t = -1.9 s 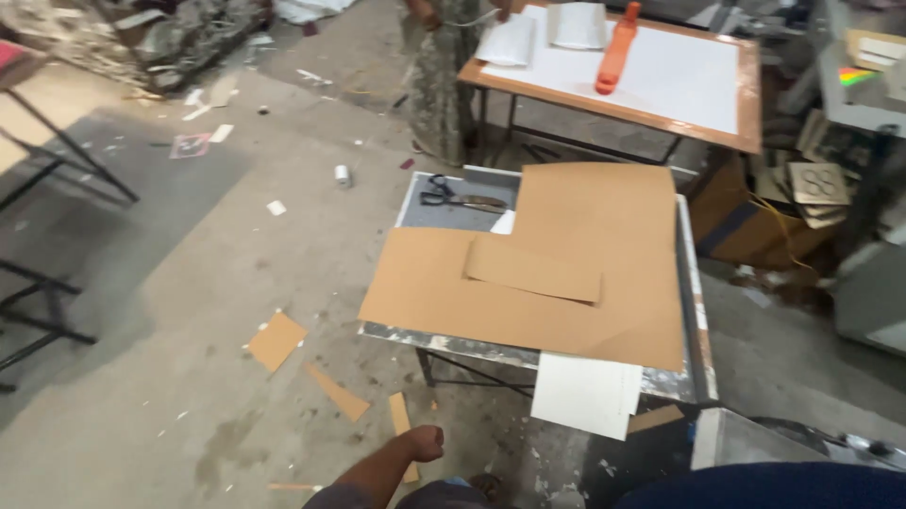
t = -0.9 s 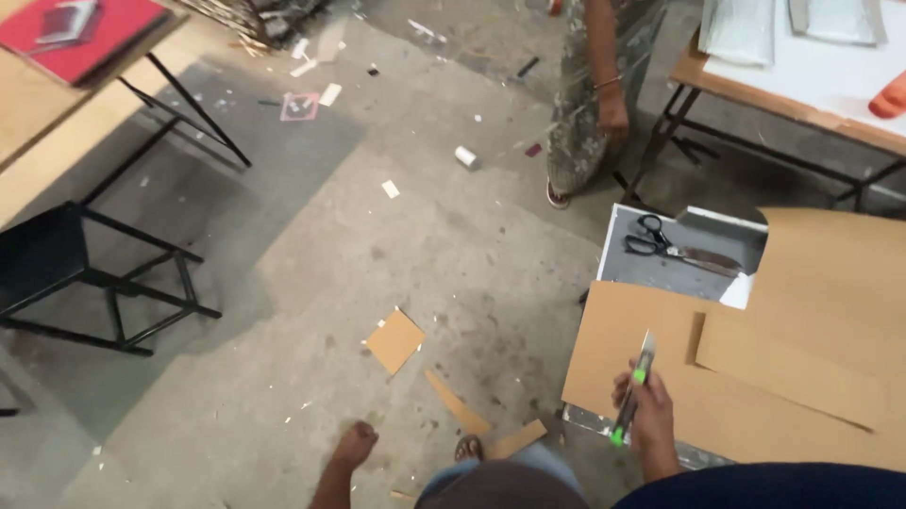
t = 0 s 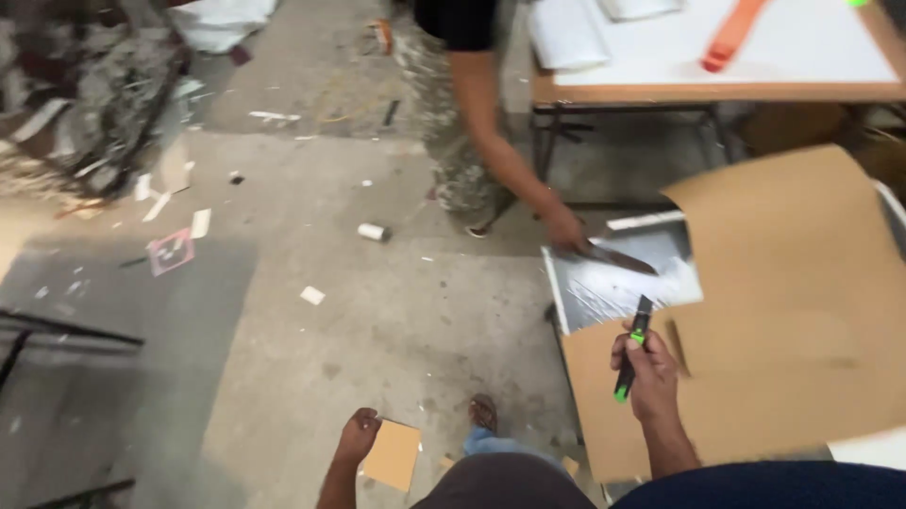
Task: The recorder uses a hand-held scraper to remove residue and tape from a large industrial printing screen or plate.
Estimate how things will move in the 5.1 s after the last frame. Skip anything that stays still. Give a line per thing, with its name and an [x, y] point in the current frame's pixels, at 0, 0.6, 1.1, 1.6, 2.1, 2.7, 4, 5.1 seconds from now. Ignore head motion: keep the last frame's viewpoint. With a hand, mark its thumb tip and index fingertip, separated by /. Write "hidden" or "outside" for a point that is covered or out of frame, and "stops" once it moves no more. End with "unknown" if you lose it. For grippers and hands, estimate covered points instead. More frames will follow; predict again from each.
green and black utility knife: [634, 348] outside outside outside outside outside outside outside
left hand: [379, 417]/[376, 411] [575, 460]/[573, 452] [833, 492]/[830, 482] outside outside outside outside outside
right hand: [637, 343]/[632, 327] outside outside outside outside outside outside outside

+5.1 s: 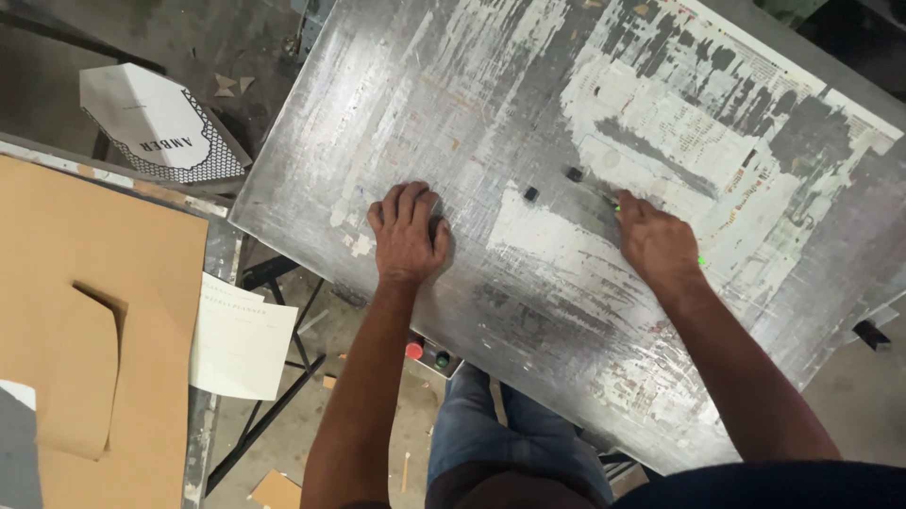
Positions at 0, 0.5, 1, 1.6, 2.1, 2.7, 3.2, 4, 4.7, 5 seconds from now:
green and black utility knife: [624, 212] [613, 217] [610, 213] [608, 218] [612, 211] [610, 214] [610, 207] [612, 210] [602, 220] [608, 210]
right hand: [621, 215]/[626, 196] [611, 224]/[613, 200] [609, 215]/[609, 192] [610, 217]/[609, 196] [612, 215]/[609, 192] [607, 220]/[603, 194] [609, 212]/[609, 189] [611, 212]/[609, 188] [604, 218]/[599, 194] [608, 215]/[606, 187]

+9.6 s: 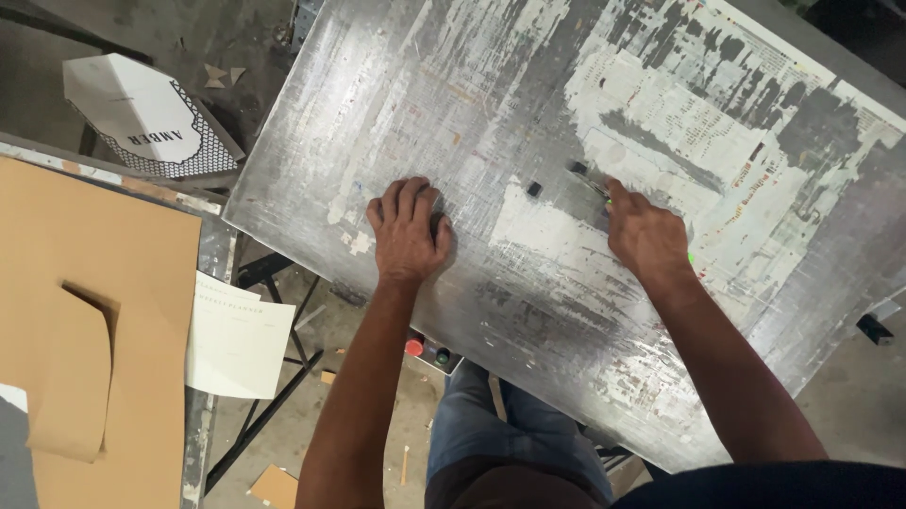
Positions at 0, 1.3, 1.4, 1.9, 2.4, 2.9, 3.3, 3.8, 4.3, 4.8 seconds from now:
green and black utility knife: [612, 204] [605, 214] [608, 208] [619, 244] [575, 250] [558, 223] [561, 218] stops
left hand: [444, 220]/[432, 191] [446, 219]/[434, 189] [446, 219]/[434, 188] [446, 219]/[434, 189] [443, 214]/[431, 182] [420, 181]/[424, 149] stops
right hand: [611, 205]/[612, 178] [604, 215]/[603, 189] [605, 215]/[605, 185] [614, 250]/[618, 221] [568, 255]/[583, 227] [551, 228]/[574, 204] [552, 224]/[577, 199] [557, 224]/[582, 202] [552, 224]/[576, 200] [555, 221]/[578, 196]

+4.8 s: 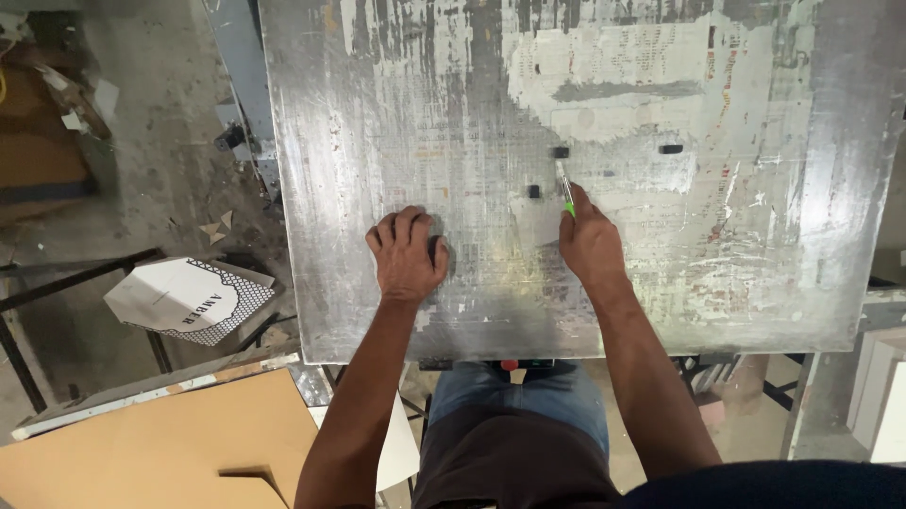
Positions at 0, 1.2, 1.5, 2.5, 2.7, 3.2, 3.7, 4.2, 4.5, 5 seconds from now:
green and black utility knife: [569, 206] [607, 198] [615, 175] [619, 273] [617, 280] [607, 209] [586, 189] stops
left hand: [440, 242]/[428, 220] [439, 244]/[426, 223] [439, 246]/[427, 223] [587, 287]/[577, 263] [579, 285]/[577, 284] [441, 285]/[422, 279] [445, 282]/[414, 273] stops
right hand: [567, 215]/[575, 183] [604, 197]/[603, 181] [618, 179]/[609, 167] [624, 283]/[609, 269] [623, 293]/[609, 279] [601, 218]/[599, 198] [581, 195]/[579, 181] [581, 191]/[577, 176] stops

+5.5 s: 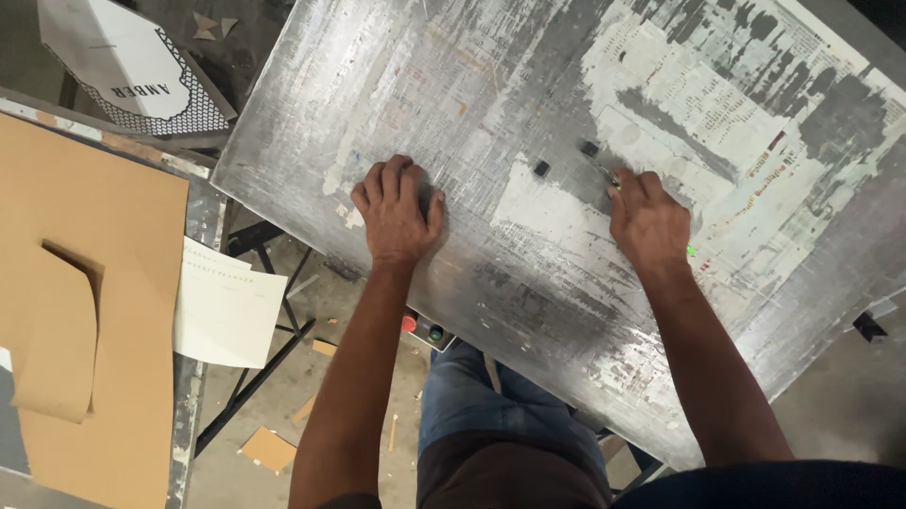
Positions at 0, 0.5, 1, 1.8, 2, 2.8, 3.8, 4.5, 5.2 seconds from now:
green and black utility knife: [619, 188] [612, 188] [610, 195] [620, 187] [624, 187] [608, 200] [556, 277] [560, 256] [565, 264]
left hand: [437, 195]/[416, 170] [436, 196]/[416, 171] [438, 198]/[417, 172] [438, 197]/[418, 172] [438, 196]/[417, 171] [439, 196]/[418, 170] [435, 203]/[419, 174] [504, 172]/[533, 154] [532, 168]/[573, 154]
right hand: [613, 192]/[619, 173] [609, 196]/[611, 174] [608, 200]/[609, 176] [615, 194]/[617, 172] [618, 189]/[621, 167] [607, 204]/[608, 183] [550, 278]/[564, 252] [551, 268]/[575, 243] [560, 269]/[583, 253]

